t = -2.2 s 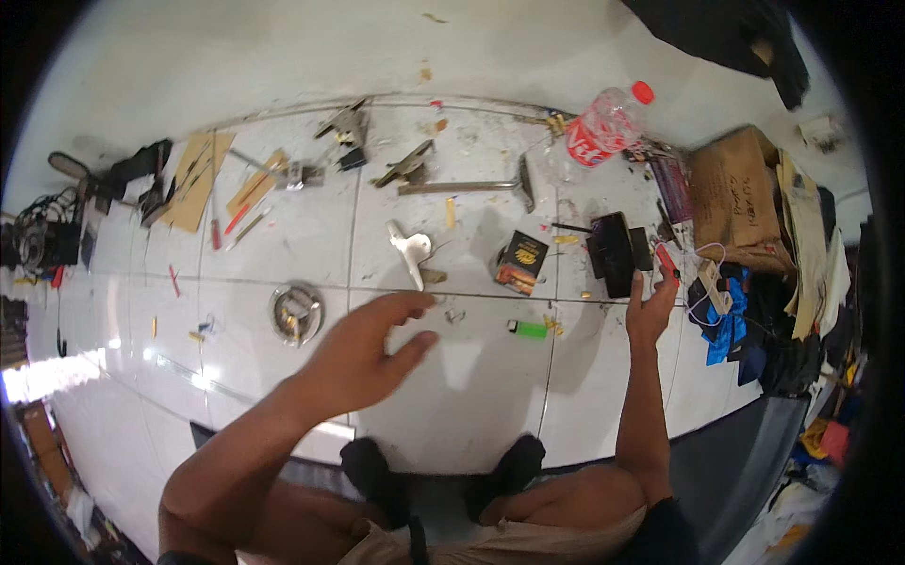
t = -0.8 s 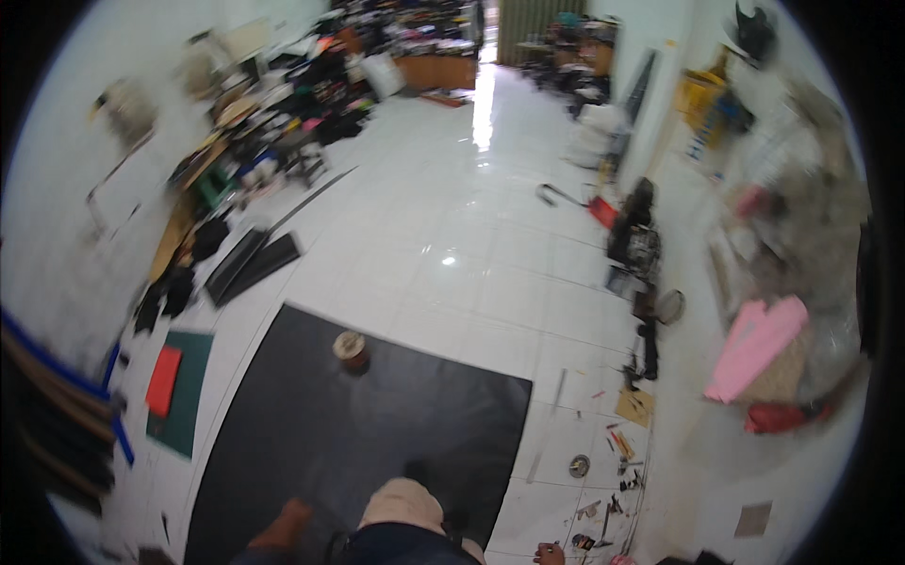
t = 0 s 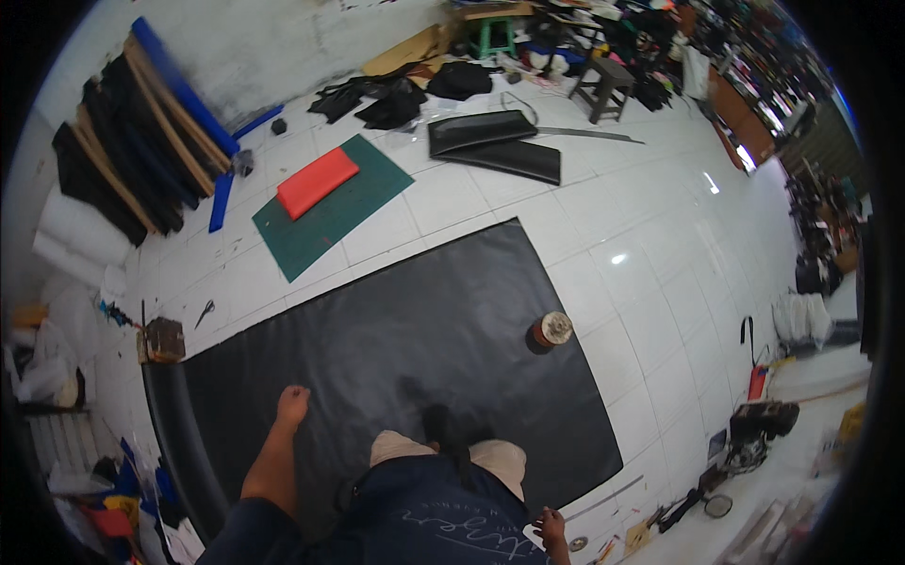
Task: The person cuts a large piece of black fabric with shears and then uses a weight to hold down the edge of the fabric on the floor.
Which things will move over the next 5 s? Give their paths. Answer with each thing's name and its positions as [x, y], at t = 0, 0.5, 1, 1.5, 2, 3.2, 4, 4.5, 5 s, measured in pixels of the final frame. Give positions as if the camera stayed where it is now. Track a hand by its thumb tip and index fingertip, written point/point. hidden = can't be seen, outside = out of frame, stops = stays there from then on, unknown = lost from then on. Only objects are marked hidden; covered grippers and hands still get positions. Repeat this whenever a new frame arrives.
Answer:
large black fabric sheet on a roll: [375, 367] [375, 367] [375, 367] [375, 367] [375, 367] [375, 367] [313, 410] [334, 416] [363, 420]
left hand: [305, 393]/[304, 394] [335, 405]/[334, 409] [311, 368]/[316, 377] [266, 311]/[274, 317] [302, 305]/[308, 311] [202, 248]/[204, 249] [313, 310]/[313, 307] [309, 314]/[313, 305] [303, 319]/[308, 317]
right hand: [544, 507]/[541, 510] [583, 360]/[586, 358] [437, 186]/[442, 189] [394, 158]/[396, 160] [224, 176]/[228, 177] [167, 260]/[170, 259] [225, 343]/[226, 344] stops

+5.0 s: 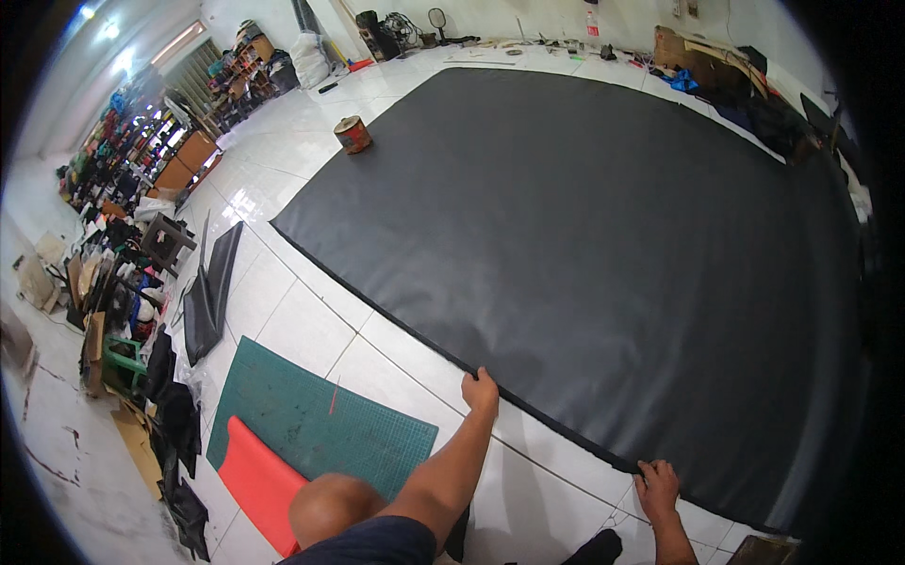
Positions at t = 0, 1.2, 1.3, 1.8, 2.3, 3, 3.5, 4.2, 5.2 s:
black-handled shears: outside outside outside outside outside [647, 548] [626, 526] [628, 513] [642, 480]
large black fabric sheet on a roll: [566, 240] [645, 247] [647, 248] [658, 316] [585, 241] [630, 276] [673, 341] [683, 348] [700, 325]
left hand: [483, 367]/[478, 372] [482, 373]/[481, 371] [482, 374]/[481, 372] [480, 383]/[473, 386] [607, 473]/[625, 454] [616, 465]/[615, 462] [619, 465]/[619, 464] [623, 469]/[630, 462] [623, 468]/[624, 466]
right hand: [638, 482]/[644, 466] [629, 470]/[633, 468] [628, 471]/[633, 469] [663, 498]/[666, 494] [621, 524]/[618, 527] [614, 541]/[607, 550] [599, 549]/[585, 560] [592, 521]/[582, 532] [598, 496]/[587, 513]

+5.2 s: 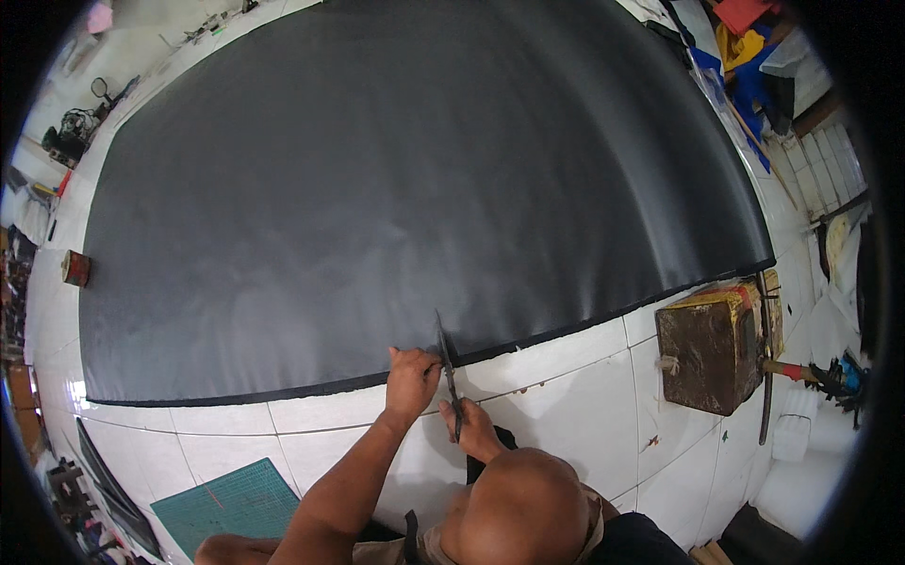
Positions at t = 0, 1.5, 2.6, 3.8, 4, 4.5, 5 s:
black-handled shears: [448, 374] [421, 289] [389, 161] [378, 99] [378, 96] [378, 95] [366, 54]
large black fabric sheet on a roll: [403, 184] [391, 174] [389, 155] [401, 125] [405, 126] [400, 101] [399, 92]
left hand: [434, 367]/[435, 365] [436, 407]/[431, 367] [446, 415]/[435, 375] [373, 184]/[356, 170] [376, 190]/[357, 177] [382, 207]/[361, 196] [382, 215]/[361, 203]
right hand: [439, 406]/[451, 422] [417, 320]/[432, 343] [386, 191]/[399, 218] [372, 125]/[381, 146] [372, 127]/[383, 149] [375, 135]/[388, 156] [364, 89]/[372, 111]

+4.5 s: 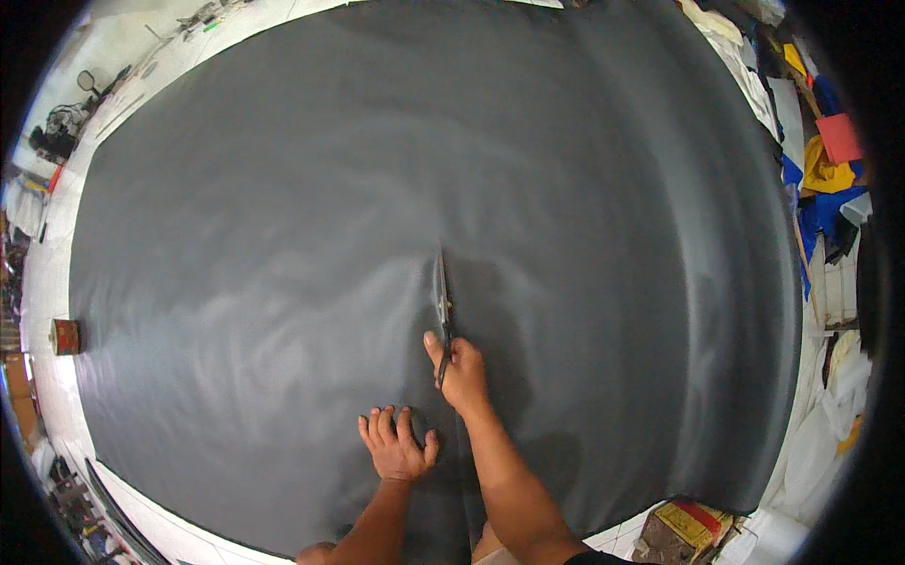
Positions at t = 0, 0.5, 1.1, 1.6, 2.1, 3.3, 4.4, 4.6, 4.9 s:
black-handled shears: [444, 308] [409, 119] [420, 11] [408, 24] outside outside [587, 284] [685, 359] outside
large black fabric sheet on a roll: [467, 254] [464, 223] [481, 183] [478, 168] [485, 162] [604, 270] stops
left hand: [430, 432]/[405, 411] [429, 439]/[404, 419] [387, 292]/[368, 279] [391, 171]/[364, 146] [393, 177]/[365, 155] [395, 190]/[368, 171] [364, 150]/[336, 130] [397, 331]/[380, 291] [257, 532]/[252, 524]
right hand: [429, 337]/[442, 361] [414, 232]/[423, 268] [407, 147]/[420, 175] [415, 163]/[430, 191] [410, 83]/[419, 110] [404, 14]/[411, 30] [525, 346]/[561, 340] [538, 351]/[571, 345] [564, 490]/[582, 476]

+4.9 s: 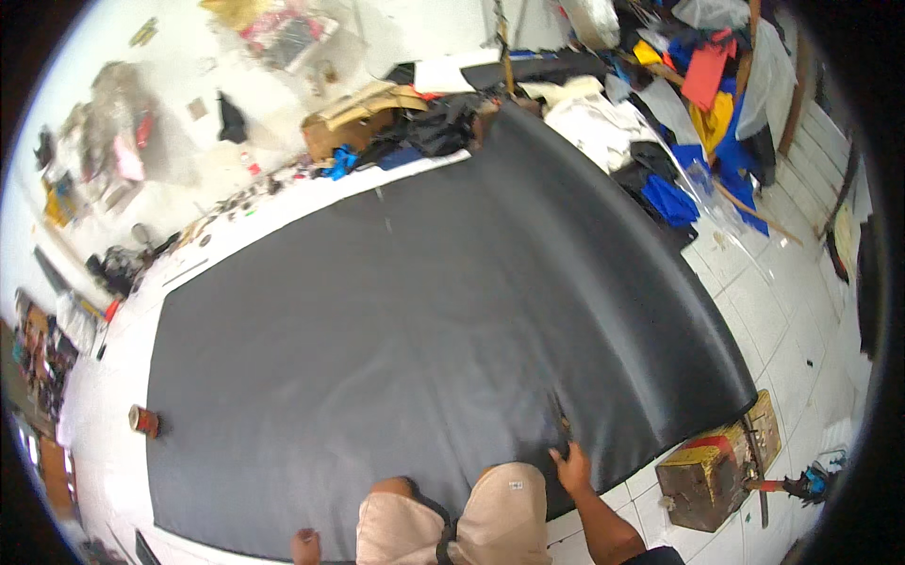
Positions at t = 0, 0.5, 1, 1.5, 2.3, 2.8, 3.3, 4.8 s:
black-handled shears: [563, 422] [635, 536] [598, 560] stops
large black fabric sheet on a roll: [552, 318] [552, 318] [559, 312] [578, 301] [586, 243] [596, 207] [536, 164] [197, 289]
left hand: [316, 534]/[313, 532] [361, 512]/[359, 505] outside/[364, 555] outside [548, 235]/[536, 241] [467, 118]/[446, 122] [398, 87]/[396, 91] [121, 289]/[133, 295]
right hand: [552, 452]/[569, 444] [608, 538]/[616, 534] [515, 511]/[525, 488] [620, 442]/[612, 454] [687, 409]/[683, 361] [499, 246]/[523, 258] [292, 412]/[317, 430] [55, 377]/[57, 387]

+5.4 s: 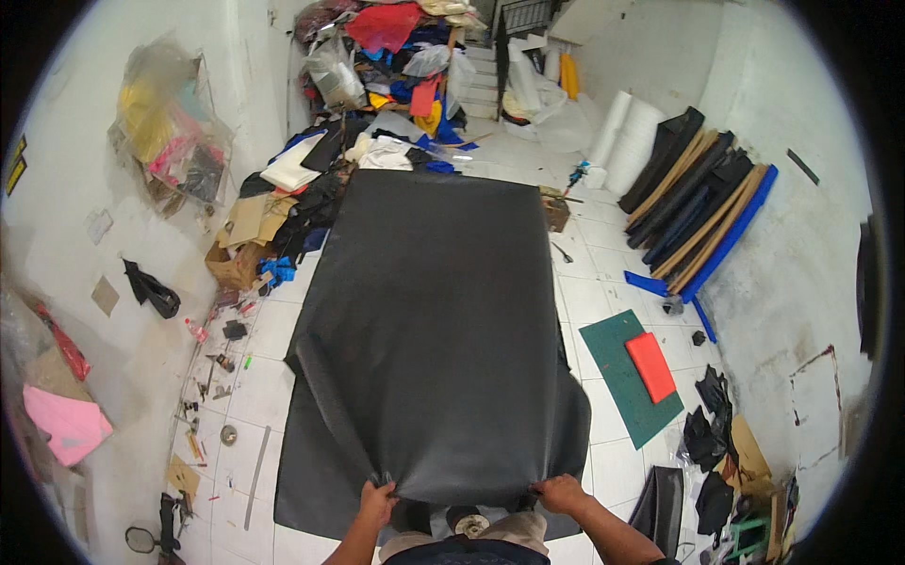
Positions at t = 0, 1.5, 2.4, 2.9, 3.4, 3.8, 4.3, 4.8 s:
large black fabric sheet on a roll: [441, 332] [463, 464] [445, 482] [454, 461] [446, 455] [435, 458] [428, 463] [427, 443]
left hand: [392, 485]/[384, 475] [336, 502]/[335, 497] [328, 548]/[328, 540] [324, 515]/[309, 509] [319, 504]/[307, 498] [307, 508]/[287, 509] [294, 502]/[276, 496] [342, 517]/[333, 518]
right hand: [536, 496]/[534, 492] [529, 525]/[525, 517] [551, 550]/[548, 542] [546, 525]/[544, 518] [547, 519]/[548, 514] [550, 523]/[551, 515] [556, 522]/[558, 512] [492, 541]/[502, 534]

